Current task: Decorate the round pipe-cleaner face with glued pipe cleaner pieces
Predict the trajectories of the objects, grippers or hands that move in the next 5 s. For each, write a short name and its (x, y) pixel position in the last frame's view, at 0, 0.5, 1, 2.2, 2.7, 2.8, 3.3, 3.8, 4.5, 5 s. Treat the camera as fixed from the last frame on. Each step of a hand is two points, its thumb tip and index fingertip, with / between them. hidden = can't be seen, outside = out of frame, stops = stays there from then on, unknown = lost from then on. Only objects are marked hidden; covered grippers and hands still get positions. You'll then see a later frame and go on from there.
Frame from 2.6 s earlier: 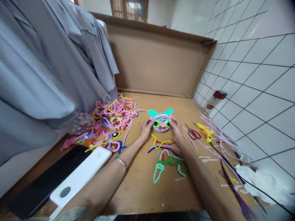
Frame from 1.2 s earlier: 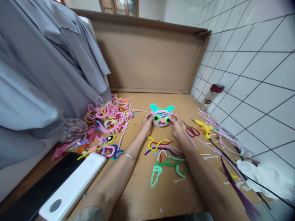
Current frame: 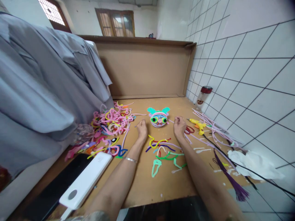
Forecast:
thick pink pipe cleaner: hidden hidden hidden hidden hidden hidden (102, 100) (142, 123) (155, 136) (146, 132)
left hand: (144, 120)/(143, 127) (145, 123)/(144, 130) (145, 121)/(145, 128) (106, 128)/(110, 124) (103, 132)/(109, 130) unknown
right hand: (176, 119)/(174, 119) (168, 122)/(169, 124) (168, 122)/(170, 124) (169, 122)/(170, 125) (169, 125)/(169, 128) (172, 124)/(172, 127) (171, 124)/(171, 128) (157, 131)/(158, 124) (164, 123)/(159, 133) (168, 120)/(168, 132)

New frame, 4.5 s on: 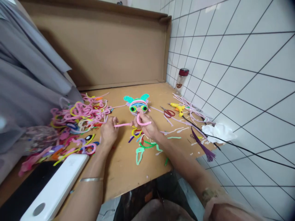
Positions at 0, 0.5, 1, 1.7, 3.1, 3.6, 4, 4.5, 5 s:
thick pink pipe cleaner: (135, 124) (124, 122) (134, 105) (115, 100) (45, 81) (101, 96) (146, 122) (151, 110) (149, 113)
left hand: (116, 119)/(118, 123) (106, 118)/(111, 123) (133, 122)/(137, 126) (117, 114)/(126, 119) (43, 89)/(47, 94) (95, 101)/(101, 106) (138, 123)/(138, 131) (130, 122)/(132, 121) (130, 123)/(134, 122)
right hand: (140, 108)/(137, 120) (146, 105)/(148, 118) (135, 79)/(137, 86) (107, 71)/(106, 76) (141, 118)/(137, 118) (138, 120)/(134, 117) (136, 119)/(136, 123) (150, 107)/(151, 116) (142, 113)/(144, 121)

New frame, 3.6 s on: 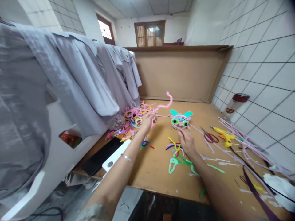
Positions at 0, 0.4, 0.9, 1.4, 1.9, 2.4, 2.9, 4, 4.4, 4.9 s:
thick pink pipe cleaner: (161, 107) (187, 138) (195, 128) (192, 130) (192, 127) (193, 127) (188, 128) (171, 130) (170, 135) (172, 135)
left hand: (157, 110)/(157, 114) (180, 136)/(177, 143) (174, 132)/(174, 132) (174, 133)/(176, 134) (180, 136)/(180, 143) (180, 139)/(181, 146) (180, 139)/(181, 146) (164, 124)/(168, 127) (160, 121)/(160, 120) (156, 119)/(156, 119)
right hand: (179, 133)/(176, 129) (179, 131)/(176, 135) (196, 125)/(193, 134) (186, 128)/(185, 136) (187, 127)/(186, 136) (186, 127)/(186, 137) (181, 129)/(184, 139) (169, 139)/(169, 146) (168, 138)/(169, 147) (172, 136)/(172, 143)

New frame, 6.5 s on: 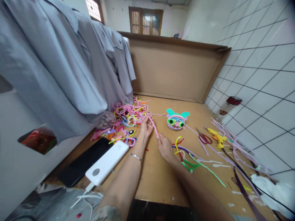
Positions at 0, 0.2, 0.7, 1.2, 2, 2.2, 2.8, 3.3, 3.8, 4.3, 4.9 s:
thick pink pipe cleaner: (157, 133) (156, 133) (153, 136) (154, 134) (164, 134) (163, 136) (155, 141) (156, 141) (160, 136) (170, 132) (168, 132)
left hand: (149, 115)/(150, 113) (149, 116)/(149, 113) (147, 118)/(146, 117) (144, 115)/(144, 114) (152, 117)/(155, 117) (152, 117)/(153, 117) (147, 115)/(146, 119) (146, 116)/(145, 119) (145, 115)/(146, 115) (161, 124)/(163, 125) (168, 125)/(167, 124)
right hand: (159, 137)/(156, 139) (157, 137)/(155, 141) (152, 136)/(152, 141) (153, 141)/(152, 146) (163, 134)/(162, 138) (160, 134)/(160, 139) (153, 143)/(155, 145) (154, 143)/(155, 146) (160, 141)/(157, 141) (169, 135)/(166, 135) (167, 137)/(163, 136)

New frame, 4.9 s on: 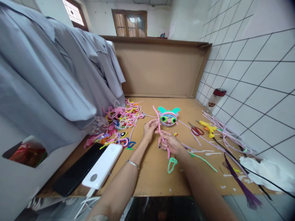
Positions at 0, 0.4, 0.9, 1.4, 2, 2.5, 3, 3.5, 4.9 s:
thick pink pipe cleaner: (159, 129) (155, 126) (151, 127) (152, 126) (152, 128) (152, 130) (157, 131) (159, 126) (157, 117)
left hand: (159, 122)/(159, 121) (153, 120)/(150, 115) (140, 117)/(136, 115) (140, 118)/(137, 115) (141, 118)/(138, 117) (147, 119)/(144, 114) (154, 123)/(156, 116) (156, 123)/(159, 117) (154, 119)/(154, 122)
right hand: (159, 133)/(156, 133) (158, 135)/(158, 132) (159, 134)/(159, 131) (161, 130)/(162, 129) (167, 128)/(170, 132) (164, 128)/(168, 130) (158, 116)/(159, 114) (158, 111)/(162, 107) (163, 106)/(166, 108)

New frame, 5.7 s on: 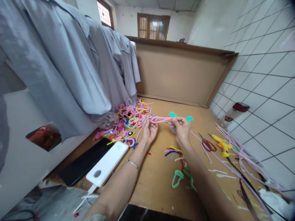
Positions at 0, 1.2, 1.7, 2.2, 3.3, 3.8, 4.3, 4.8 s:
thick pink pipe cleaner: (160, 120) (158, 119) (160, 119) (161, 120) (168, 118) (186, 104) (188, 105) (177, 119)
left hand: (150, 117)/(153, 120) (165, 126)/(165, 129) (165, 125)/(165, 128) (164, 125)/(162, 129) (174, 130)/(171, 132) (185, 115)/(183, 113) (190, 118)/(185, 119) (185, 132)/(183, 132)
right hand: (172, 117)/(174, 120) (164, 128)/(162, 133) (163, 130)/(161, 135) (163, 137)/(162, 138) (172, 135)/(168, 135) (186, 136)/(181, 134) (190, 134)/(185, 133) (184, 133)/(182, 135)

